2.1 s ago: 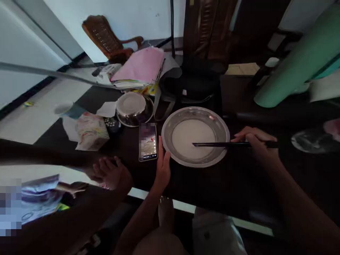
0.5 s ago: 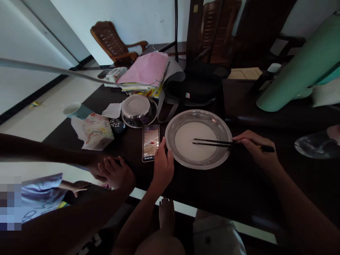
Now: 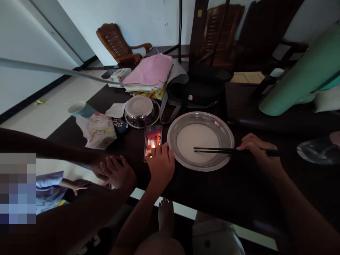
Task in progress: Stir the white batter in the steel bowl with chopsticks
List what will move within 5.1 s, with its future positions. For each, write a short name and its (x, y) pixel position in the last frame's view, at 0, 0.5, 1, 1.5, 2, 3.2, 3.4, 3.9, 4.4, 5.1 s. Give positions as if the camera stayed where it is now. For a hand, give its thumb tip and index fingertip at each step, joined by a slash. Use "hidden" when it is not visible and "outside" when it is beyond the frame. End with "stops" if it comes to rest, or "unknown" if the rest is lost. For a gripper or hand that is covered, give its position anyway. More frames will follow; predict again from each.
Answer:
pair of black chopsticks: (236, 151) (231, 147) (241, 148) (235, 150) (236, 150) (236, 151) (238, 145) (236, 150) (237, 144) (239, 145)
left hand: (169, 148)/(169, 144) (173, 150)/(170, 141) (175, 153)/(169, 139) (177, 158)/(173, 148) (177, 157)/(169, 144) (177, 152)/(167, 139) (175, 147)/(167, 135) (176, 151)/(167, 137) stops
right hand: (246, 143)/(238, 150) (239, 145)/(233, 148) (249, 139)/(241, 149) (244, 143)/(237, 151) (242, 144)/(236, 150) (242, 142)/(236, 151) (243, 141)/(237, 147) (242, 142)/(234, 148) (241, 142)/(233, 144) (242, 140)/(234, 144)

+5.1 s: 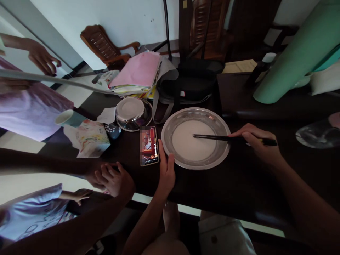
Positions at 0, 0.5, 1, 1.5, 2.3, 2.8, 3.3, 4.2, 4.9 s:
pair of black chopsticks: (235, 139) (228, 144) (235, 140) (228, 143) (234, 139) (233, 145) (230, 140) (233, 143) (231, 144)

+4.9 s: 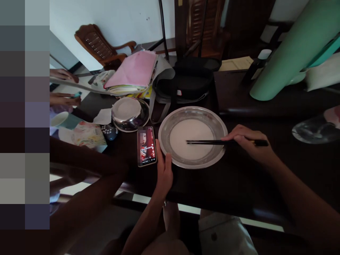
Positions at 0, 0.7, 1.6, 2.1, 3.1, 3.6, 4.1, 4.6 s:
pair of black chopsticks: (227, 142) (227, 143) (233, 137) (226, 143) (229, 143) (227, 138) (232, 143) (226, 139)

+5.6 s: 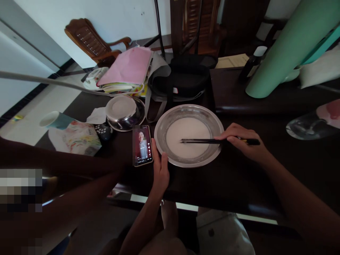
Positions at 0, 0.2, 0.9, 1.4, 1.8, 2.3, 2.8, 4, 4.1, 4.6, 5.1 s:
pair of black chopsticks: (220, 142) (230, 140) (229, 142) (221, 138) (227, 137) (226, 142) (226, 137) (226, 143) (221, 139) (231, 139) (220, 141)
right hand: (227, 137)/(219, 141) (233, 130)/(223, 137) (232, 131)/(223, 138) (226, 136)/(219, 139) (231, 131)/(222, 136) (231, 133)/(222, 139) (229, 133)/(222, 136) (236, 134)/(224, 141) (229, 137)/(223, 142) (237, 131)/(227, 140) (226, 138)/(221, 142)

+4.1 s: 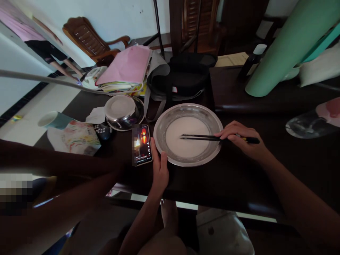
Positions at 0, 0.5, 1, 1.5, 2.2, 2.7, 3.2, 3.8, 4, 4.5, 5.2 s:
pair of black chopsticks: (220, 138) (230, 138) (219, 140) (229, 138) (231, 139) (220, 137) (231, 138) (227, 135) (221, 141) (229, 135) (230, 136)
right hand: (228, 136)/(222, 141) (236, 130)/(226, 139) (225, 137)/(220, 141) (232, 130)/(224, 139) (234, 129)/(226, 139) (226, 137)/(221, 141) (235, 127)/(225, 135) (231, 130)/(223, 137) (228, 135)/(220, 141) (232, 129)/(223, 136) (232, 129)/(223, 136)

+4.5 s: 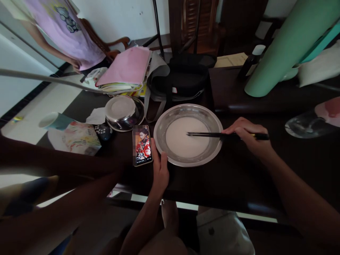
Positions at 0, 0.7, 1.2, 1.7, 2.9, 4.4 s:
pair of black chopsticks: (228, 135) (230, 136) (219, 139) (229, 139) (224, 136) (222, 141)
right hand: (231, 129)/(222, 136) (231, 129)/(223, 136) (225, 136)/(220, 141) (231, 129)/(223, 138) (228, 132)/(221, 138) (228, 133)/(220, 140)

